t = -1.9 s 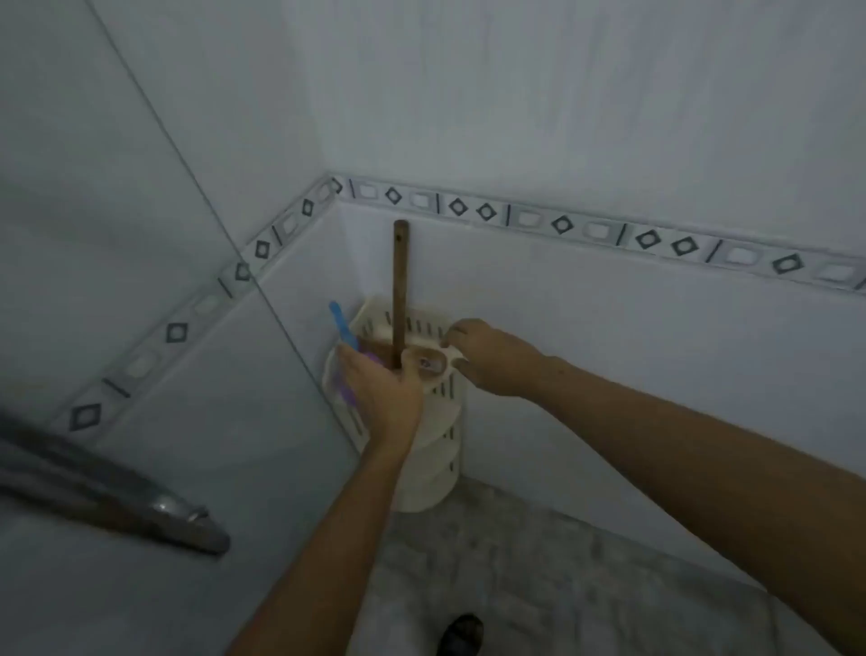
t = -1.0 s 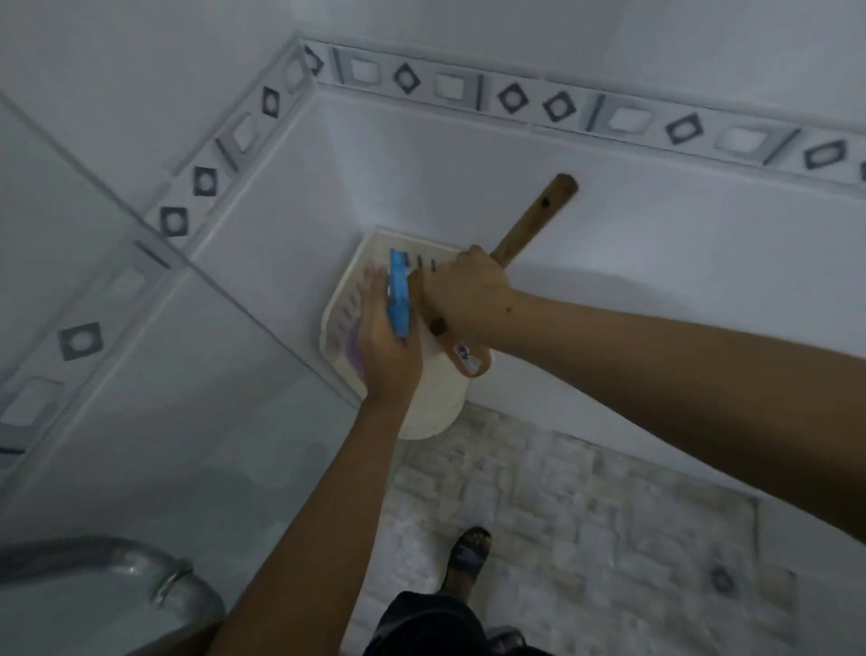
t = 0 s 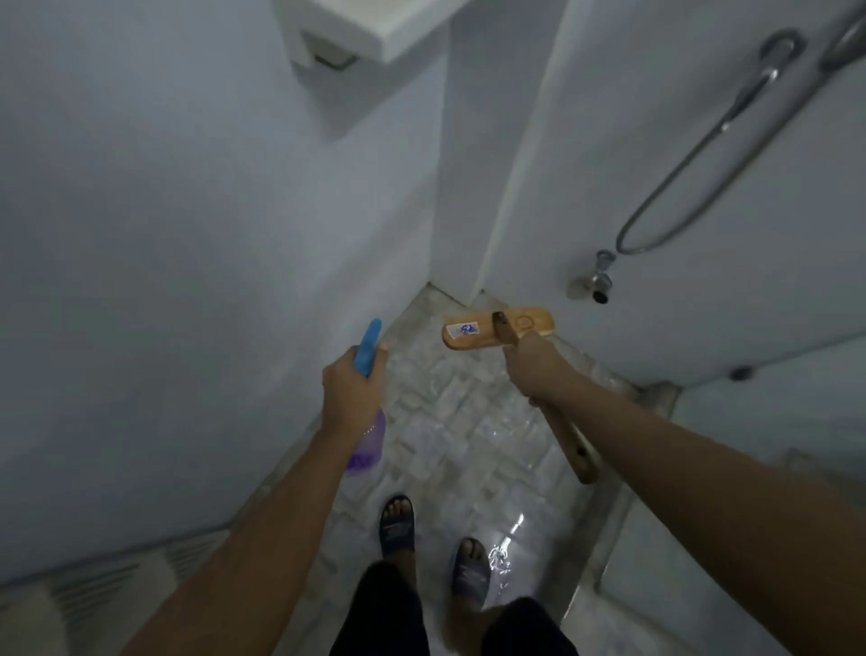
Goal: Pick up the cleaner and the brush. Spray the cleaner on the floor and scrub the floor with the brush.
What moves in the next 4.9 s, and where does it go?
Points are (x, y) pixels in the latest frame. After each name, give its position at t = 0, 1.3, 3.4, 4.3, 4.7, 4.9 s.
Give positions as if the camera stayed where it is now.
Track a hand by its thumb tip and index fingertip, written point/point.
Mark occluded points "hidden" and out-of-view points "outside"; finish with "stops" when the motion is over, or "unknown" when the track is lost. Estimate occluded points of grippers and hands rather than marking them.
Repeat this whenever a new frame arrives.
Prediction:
purple spray bottle with blue nozzle: (367, 413) (384, 413) (347, 436) (368, 410) (393, 383) (394, 383)
wooden long-handled scrub brush: (511, 344) (441, 393) (375, 379) (433, 383) (442, 362) (446, 366)
left hand: (381, 348)/(370, 381) (395, 382)/(389, 393) (352, 403)/(347, 412) (381, 380)/(374, 384) (409, 356)/(399, 362) (410, 354)/(399, 364)
right hand: (515, 348)/(519, 356) (441, 398)/(446, 401) (378, 383)/(381, 385) (433, 387)/(440, 391) (443, 362)/(446, 368) (446, 368)/(452, 376)

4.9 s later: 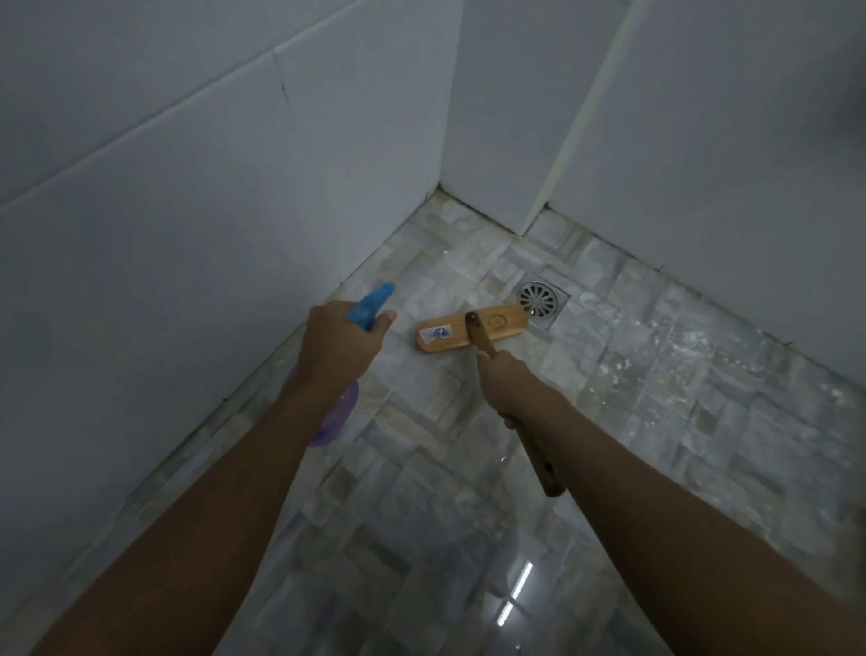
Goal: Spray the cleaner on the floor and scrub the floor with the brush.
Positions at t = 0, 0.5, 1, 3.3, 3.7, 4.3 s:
purple spray bottle with blue nozzle: (345, 387) (342, 376) (325, 358) (186, 553) (186, 573) (232, 570)
wooden long-handled scrub brush: (484, 344) (479, 331) (451, 252) (363, 415) (367, 427) (419, 477)
left hand: (392, 309)/(361, 336) (386, 300)/(359, 321) (340, 288)/(329, 318) (242, 447)/(213, 474) (242, 471)/(214, 491) (268, 465)/(254, 503)
right hand: (481, 348)/(492, 371) (479, 338)/(482, 353) (456, 275)/(456, 286) (368, 426)/(376, 432) (373, 445)/(387, 443) (421, 502)/(433, 501)

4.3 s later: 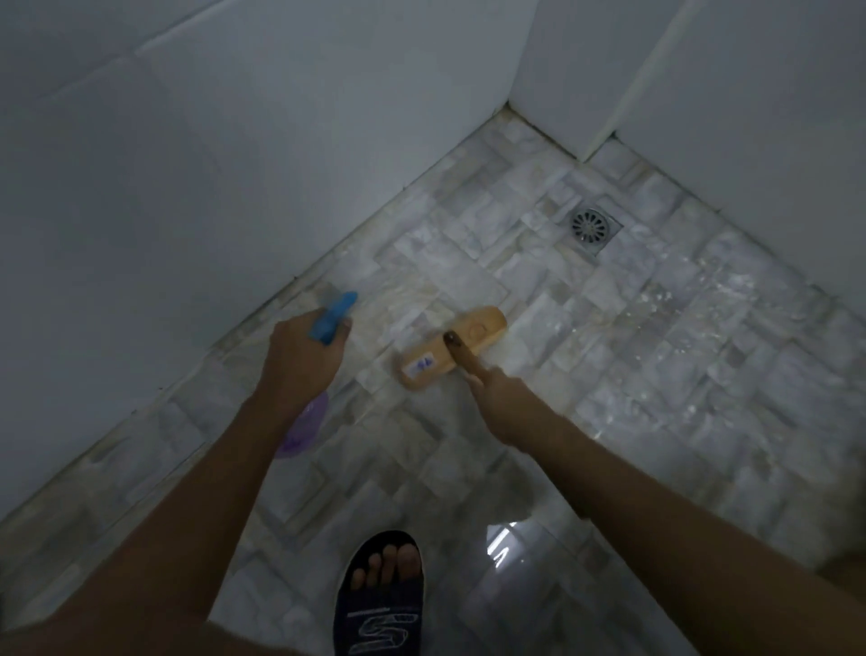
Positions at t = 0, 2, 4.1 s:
purple spray bottle with blue nozzle: (314, 395) (505, 282) (515, 242)
wooden long-handled scrub brush: (467, 360) (619, 334) (716, 251)
left hand: (346, 320)/(334, 346) (570, 261)/(550, 249) (567, 194)/(552, 202)
right hand: (468, 377)/(476, 384) (618, 333)/(600, 351) (703, 275)/(702, 271)

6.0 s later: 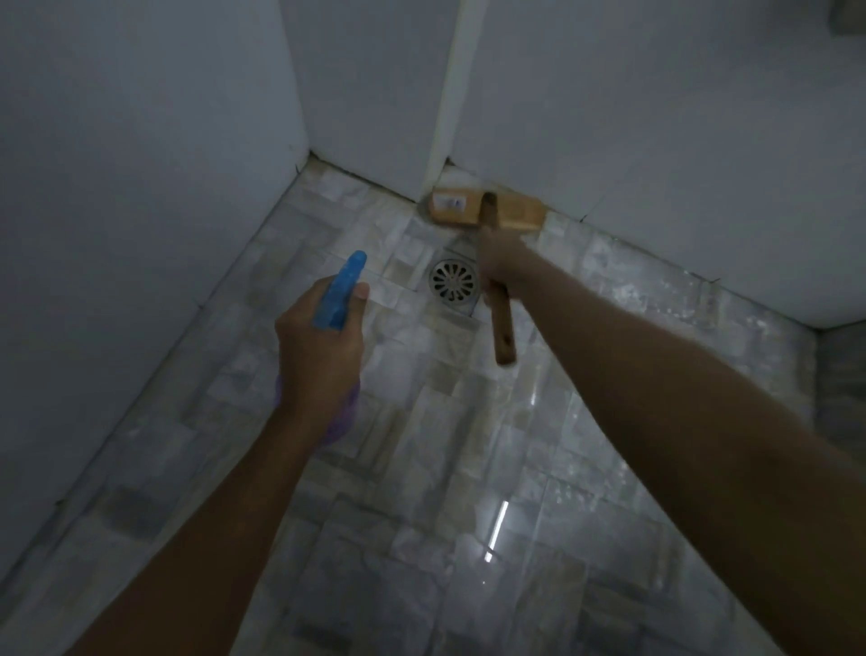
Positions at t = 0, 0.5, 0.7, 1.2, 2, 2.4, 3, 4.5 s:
purple spray bottle with blue nozzle: (329, 365) (331, 372) (330, 372) (334, 383) (495, 518) (561, 493) outside (639, 587)
wooden long-handled scrub brush: (490, 227) (442, 233) (461, 329) (472, 354) (646, 482) (687, 525) (749, 615) (793, 560)
left hand: (362, 285)/(359, 297) (372, 293)/(367, 292) (362, 292)/(358, 300) (374, 312)/(365, 309) (597, 465)/(547, 474) (693, 473)/(684, 478) (728, 627)/(705, 620) (740, 551)/(707, 529)
right hand: (482, 256)/(479, 259) (438, 263)/(439, 267) (460, 345)/(461, 366) (469, 368)/(471, 388) (650, 497)/(628, 502) (685, 533)/(656, 560) (755, 630)/(718, 637) (781, 555)/(760, 596)

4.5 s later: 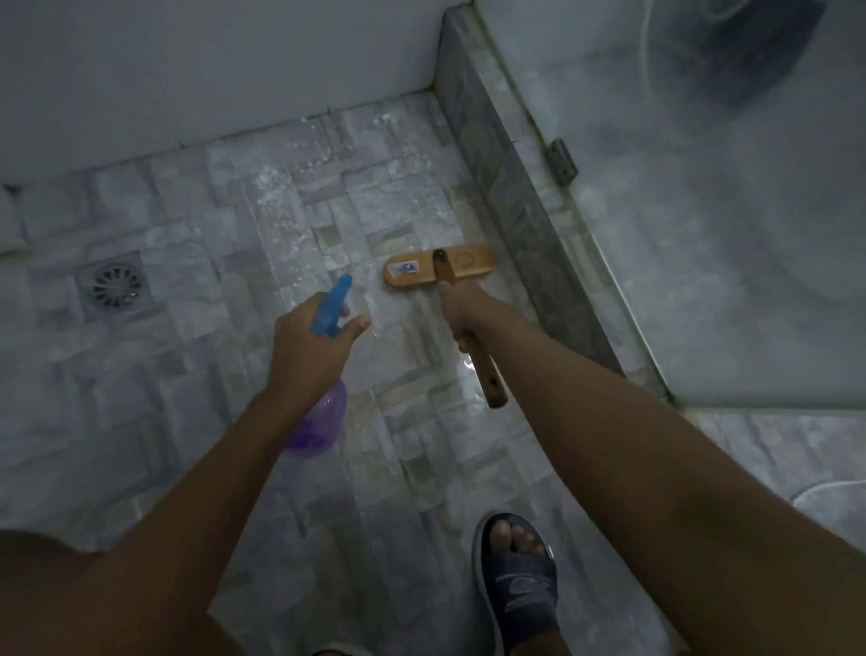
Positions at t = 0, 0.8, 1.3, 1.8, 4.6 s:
purple spray bottle with blue nozzle: (322, 390) (255, 395) (242, 377) (208, 371) (305, 243)
wooden long-handled scrub brush: (448, 280) (389, 318) (375, 306) (366, 329) (425, 176)
left hand: (367, 314)/(347, 317) (273, 309)/(257, 347) (265, 303)/(261, 335) (191, 297)/(198, 330) (346, 174)/(314, 205)
right hand: (441, 283)/(447, 317) (383, 324)/(398, 348) (371, 311)/(386, 329) (361, 336)/(376, 361) (430, 181)/(435, 192)

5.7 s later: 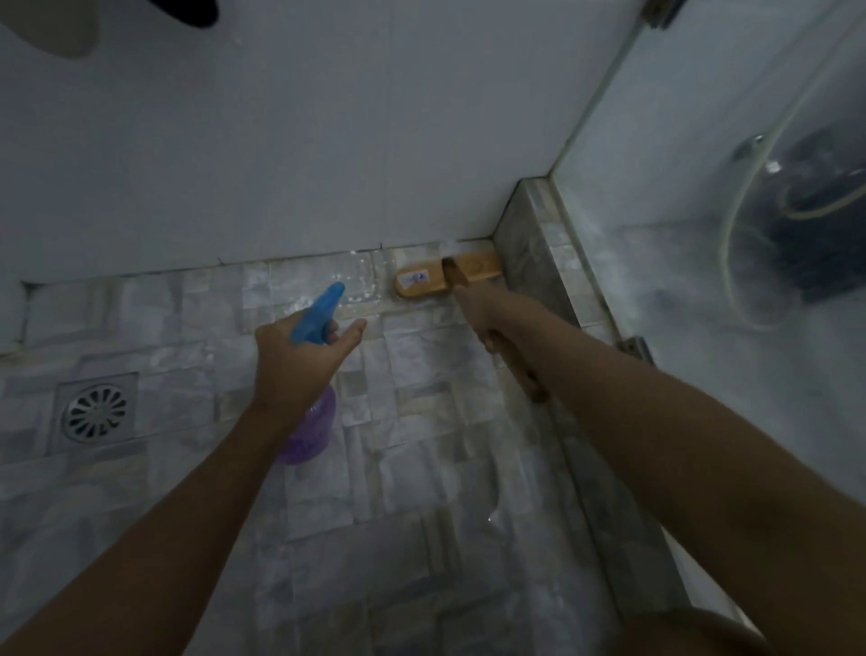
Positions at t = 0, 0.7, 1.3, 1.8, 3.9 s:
purple spray bottle with blue nozzle: (313, 395) (226, 451) (144, 488) (154, 460) (167, 449)
wooden long-handled scrub brush: (459, 283) (429, 359) (368, 371) (338, 326) (319, 302)
left hand: (357, 321)/(333, 336) (262, 356)/(240, 398) (215, 387)/(194, 428) (185, 360)/(175, 385) (185, 359)/(185, 378)
right hand: (473, 351)/(470, 319) (429, 371)/(444, 389) (364, 379)/(381, 402) (333, 337)/(341, 344) (316, 328)/(320, 326)

